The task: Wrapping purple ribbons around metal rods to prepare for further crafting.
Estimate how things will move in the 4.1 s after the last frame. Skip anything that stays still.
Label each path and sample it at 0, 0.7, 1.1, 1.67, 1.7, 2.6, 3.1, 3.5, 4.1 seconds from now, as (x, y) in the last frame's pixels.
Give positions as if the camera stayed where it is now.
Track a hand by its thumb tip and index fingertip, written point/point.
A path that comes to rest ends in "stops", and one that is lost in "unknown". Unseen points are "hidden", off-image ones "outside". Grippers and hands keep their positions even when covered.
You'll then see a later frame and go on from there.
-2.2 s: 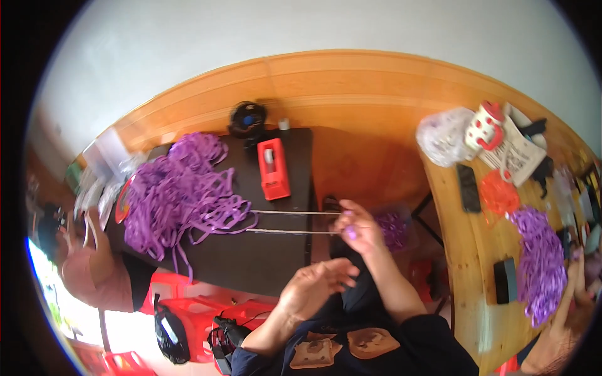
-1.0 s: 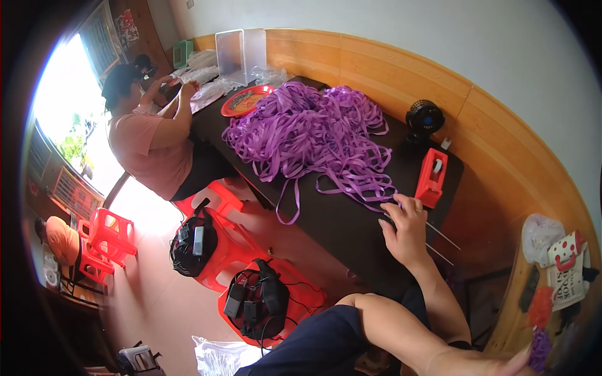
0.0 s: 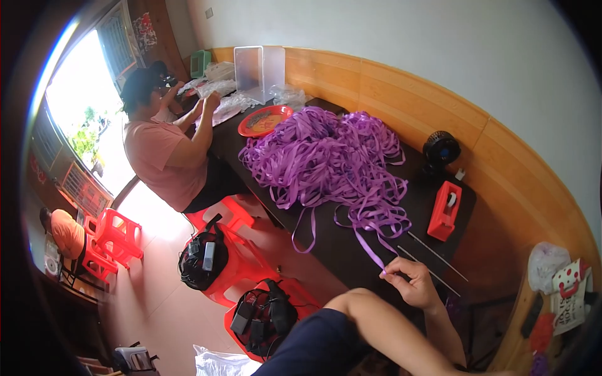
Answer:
purple ribbon loop: (370, 250) (427, 306) (444, 316) (454, 331) (458, 335) (472, 341) (466, 339) (467, 333) (446, 337)
right hand: (387, 276)/(387, 275) (456, 352)/(459, 349) (479, 353)/(477, 351) (465, 352)/(464, 351) (465, 353)/(465, 352) (510, 342)/(506, 344) (517, 345)/(511, 345) (506, 340)/(503, 340) (450, 330)/(459, 322)

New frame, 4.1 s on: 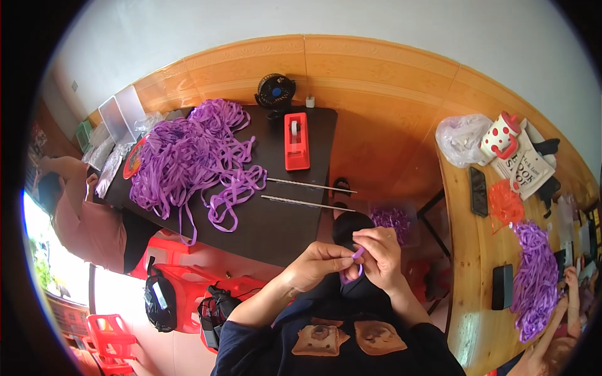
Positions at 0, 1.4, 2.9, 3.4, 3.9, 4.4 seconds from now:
purple ribbon loop: (356, 261) (325, 224) (317, 206) (333, 215) (369, 251) (355, 266)
left hand: (349, 260)/(361, 259) (309, 225)/(293, 159) (309, 210)/(287, 137) (319, 197)/(314, 145) (364, 267)/(385, 228) (350, 257)/(358, 235)
right hand: (357, 252)/(357, 240) (345, 278)/(343, 273) (346, 268)/(342, 260) (356, 272)/(354, 263) (389, 253)/(393, 241) (371, 260)/(372, 252)

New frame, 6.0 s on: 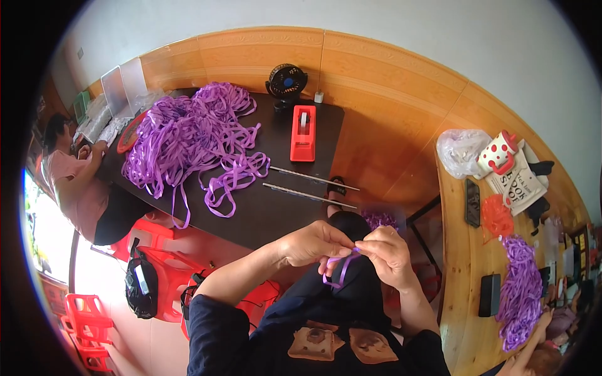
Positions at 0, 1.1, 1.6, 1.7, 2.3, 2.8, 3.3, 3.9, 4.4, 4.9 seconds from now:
purple ribbon loop: (342, 264) (342, 260) (346, 260) (352, 257) (357, 241) (349, 197) (339, 205) (330, 236) (327, 244) (328, 243)
left hand: (349, 250)/(354, 254) (349, 240)/(353, 255) (353, 254)/(352, 261) (352, 252)/(352, 260) (356, 248)/(358, 248) (345, 216)/(347, 212) (339, 216)/(340, 212) (326, 267)/(328, 268) (321, 266)/(320, 262) (322, 267)/(323, 261)
right hand: (364, 250)/(361, 245) (364, 248)/(364, 243) (363, 252)/(362, 244) (366, 250)/(366, 242) (375, 222)/(373, 218) (359, 181)/(356, 177) (336, 198)/(336, 196) (313, 279)/(314, 283) (313, 296)/(311, 296) (313, 298)/(311, 297)

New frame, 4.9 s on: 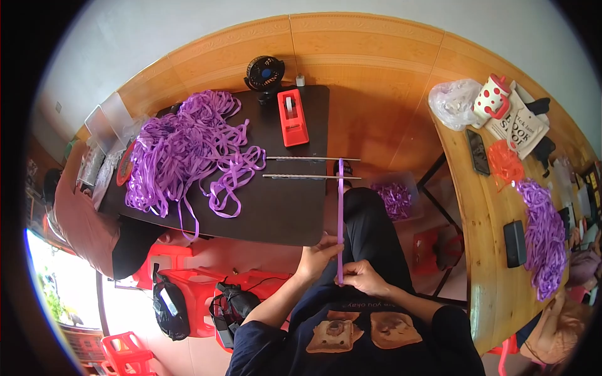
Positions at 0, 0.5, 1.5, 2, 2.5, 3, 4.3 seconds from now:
purple ribbon loop: (340, 222) (340, 218) (343, 204) (345, 153) (342, 169) (343, 183) (342, 191)
left hand: (340, 247)/(339, 241) (341, 250)/(341, 245) (331, 244)/(337, 238) (352, 223)/(356, 216) (342, 193)/(341, 185) (340, 182)/(344, 175) (343, 219)/(347, 217)
right hand: (337, 280)/(335, 281) (362, 217)/(360, 207) (345, 226)/(343, 221) (346, 132)/(344, 135) (342, 152)/(340, 152) (342, 182)/(339, 183) (346, 233)/(343, 236)

